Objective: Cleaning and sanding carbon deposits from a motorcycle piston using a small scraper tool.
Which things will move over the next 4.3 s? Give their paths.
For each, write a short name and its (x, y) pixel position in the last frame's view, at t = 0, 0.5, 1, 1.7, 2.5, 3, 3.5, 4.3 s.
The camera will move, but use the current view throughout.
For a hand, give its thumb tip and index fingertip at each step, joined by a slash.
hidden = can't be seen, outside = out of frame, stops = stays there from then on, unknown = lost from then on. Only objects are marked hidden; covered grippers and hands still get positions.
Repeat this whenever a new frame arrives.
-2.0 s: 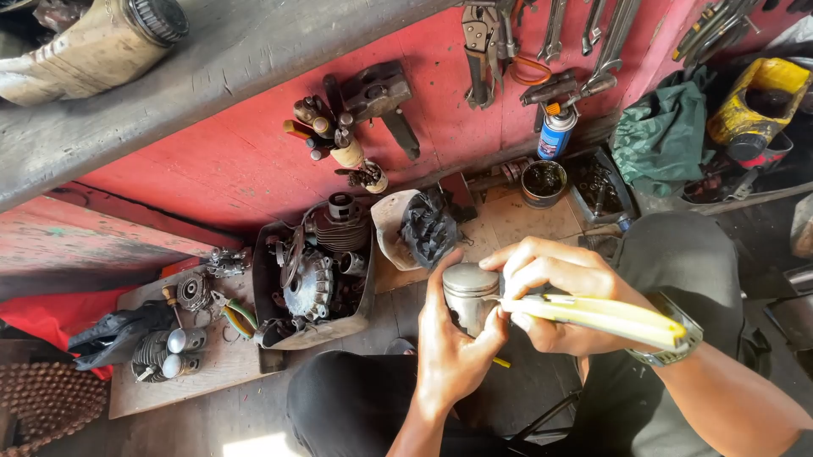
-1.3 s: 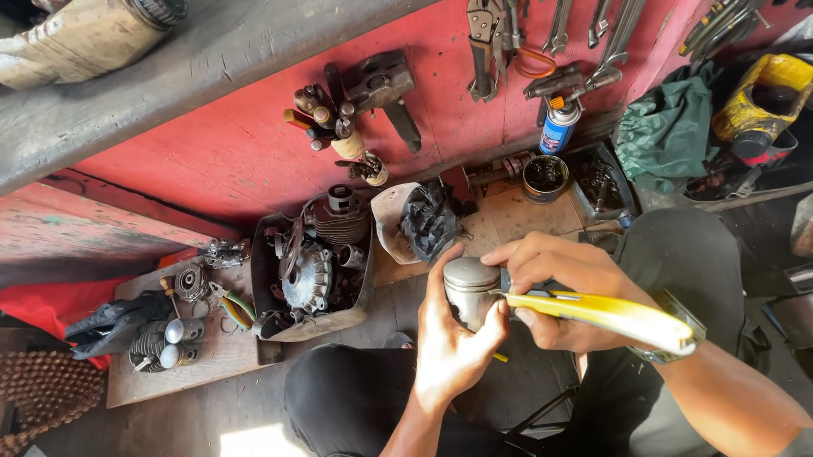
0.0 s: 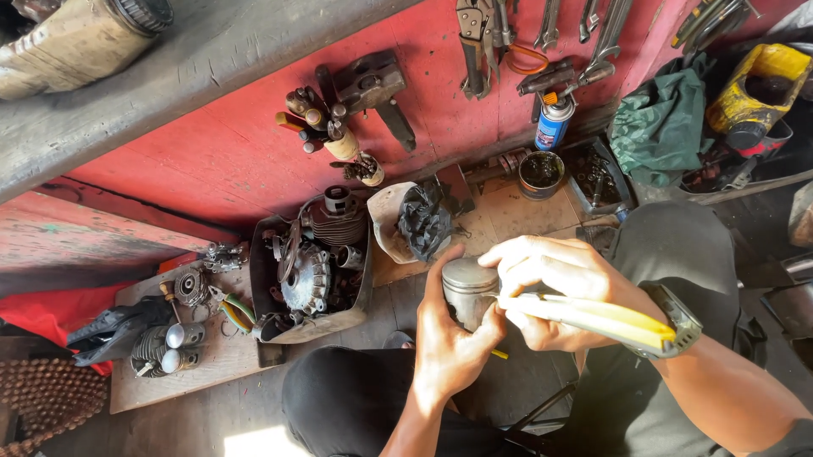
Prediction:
yellow and grey utility knife: (588, 317) (591, 313) (598, 316) (610, 311) (614, 309) (610, 302) (600, 314) (606, 305)
right hand: (514, 299)/(511, 292) (519, 303)/(516, 298) (514, 300)/(516, 297) (526, 304)/(525, 299) (529, 295)/(528, 292) (529, 291)/(533, 294) (514, 308)/(514, 302) (521, 297)/(522, 296)

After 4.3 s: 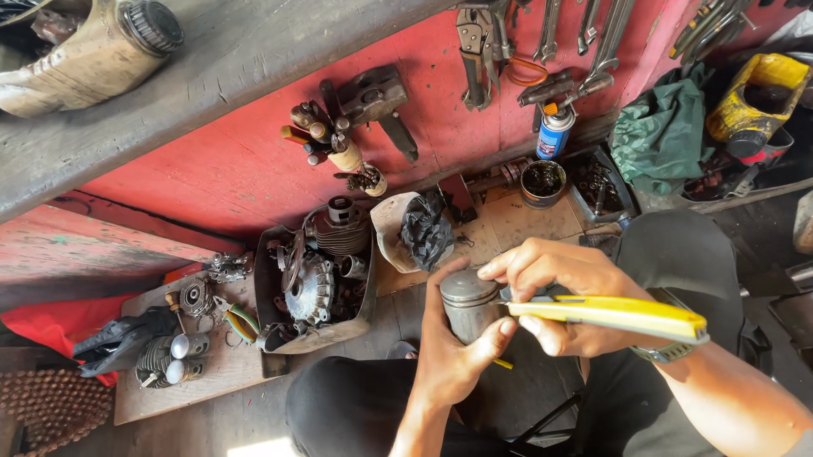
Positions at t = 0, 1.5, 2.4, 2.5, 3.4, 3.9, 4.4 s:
yellow and grey utility knife: (605, 315) (586, 292) (584, 307) (595, 308) (585, 311) (600, 316) (596, 313)
left hand: (511, 327)/(472, 264) (493, 312)/(464, 257) (502, 315)/(469, 263) stops
right hand: (521, 307)/(522, 306) (524, 306)/(520, 284) (517, 308)/(504, 302) (523, 299)/(516, 304) (512, 307)/(505, 297) (522, 297)/(518, 301) (509, 304)/(511, 303)

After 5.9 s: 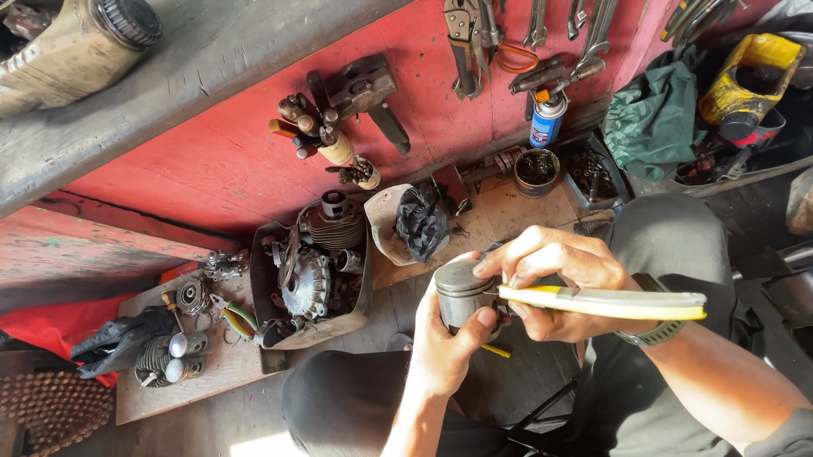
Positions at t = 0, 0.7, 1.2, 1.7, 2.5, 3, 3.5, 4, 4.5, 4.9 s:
yellow and grey utility knife: (601, 302) (601, 304) (601, 311) (589, 316) (599, 312) (591, 322) (588, 321) (595, 321) (584, 326) (580, 326)
right hand: (513, 299)/(514, 287) (510, 296)/(516, 285) (511, 292)/(514, 289) (500, 303)/(503, 292) (510, 298)/(510, 288) (501, 305)/(506, 291) (502, 304)/(500, 289) (506, 291)/(511, 288) (499, 307)/(501, 294) (503, 320)/(499, 295)

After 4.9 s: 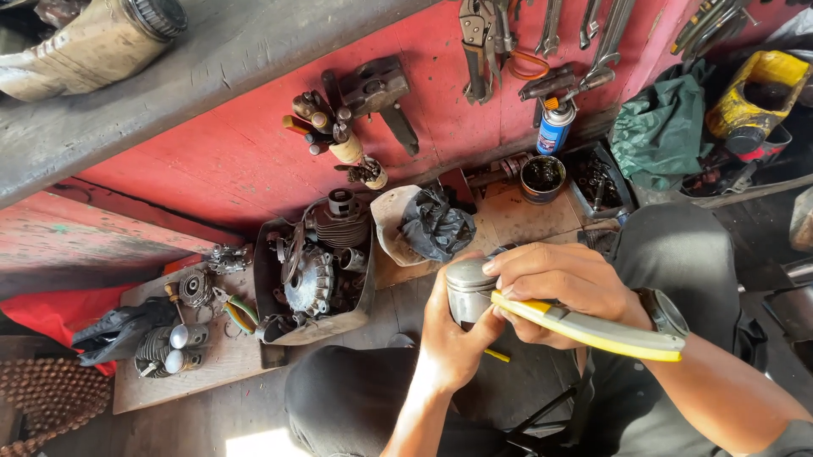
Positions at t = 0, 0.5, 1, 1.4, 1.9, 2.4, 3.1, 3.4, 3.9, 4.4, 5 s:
yellow and grey utility knife: (587, 328) (598, 323) (592, 323) (590, 326) (588, 327) (588, 320) (586, 316) (598, 312) (598, 315) (596, 322) (590, 319)
left hand: (505, 308)/(481, 258) (502, 311)/(480, 257) (504, 310)/(479, 258) (501, 308)/(475, 257) (498, 308)/(474, 257) (498, 309)/(468, 253) (498, 307)/(467, 253) (492, 310)/(465, 267) (489, 311)/(467, 264) (496, 309)/(466, 266) (495, 308)/(467, 264)
right hand: (510, 319)/(507, 294) (511, 305)/(516, 291) (511, 315)/(508, 293) (504, 307)/(509, 298) (509, 313)/(507, 307) (515, 317)/(515, 305) (506, 308)/(517, 295) (516, 306)/(520, 294) (514, 302)/(520, 292) (511, 312)/(522, 289) (505, 304)/(519, 293)

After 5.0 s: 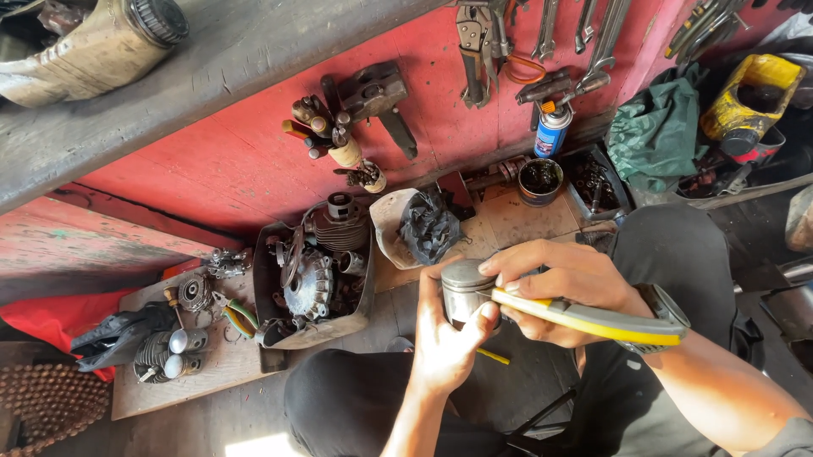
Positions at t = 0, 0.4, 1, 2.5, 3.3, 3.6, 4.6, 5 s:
yellow and grey utility knife: (587, 319) (594, 317) (598, 317) (607, 312) (608, 313) (603, 318) (604, 318) (610, 309)
left hand: (494, 309)/(466, 266) (486, 307)/(476, 264) (485, 306)/(478, 262) (472, 307)/(488, 264) (474, 308)/(487, 260) (475, 306)/(488, 260) (491, 316)/(488, 264) (499, 317)/(490, 265)
right hand: (504, 305)/(517, 293) (512, 303)/(522, 293) (526, 319)/(524, 296) (525, 296)/(530, 301) (521, 295)/(527, 297) (521, 297)/(528, 303) (518, 291)/(529, 302) (527, 300)/(528, 305)

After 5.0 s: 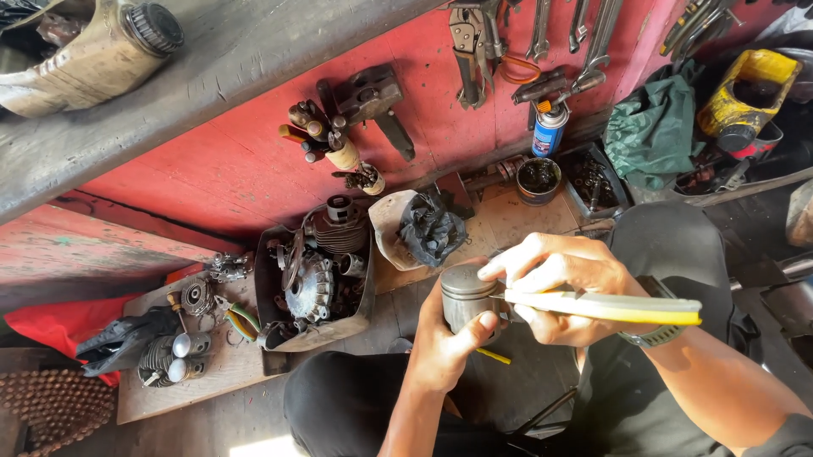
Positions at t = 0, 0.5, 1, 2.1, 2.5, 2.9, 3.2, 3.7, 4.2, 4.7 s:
yellow and grey utility knife: (601, 306) (593, 307) (591, 309) (578, 300) (585, 299) (586, 300) (587, 303) (586, 299) (575, 300) (574, 301)
left hand: (493, 315)/(486, 264) (501, 316)/(488, 267) (498, 317)/(483, 264) (503, 312)/(476, 264) (503, 311)/(474, 264) (501, 310)/(475, 264) (501, 310)/(475, 264) (502, 310)/(473, 264) stops
right hand: (520, 298)/(520, 302) (516, 313)/(513, 303) (508, 309)/(516, 302) (502, 307)/(497, 293) (506, 301)/(502, 294) (506, 299)/(506, 293) (508, 296)/(507, 293) (502, 295)/(508, 289) (498, 304)/(496, 289) (499, 309)/(493, 286)

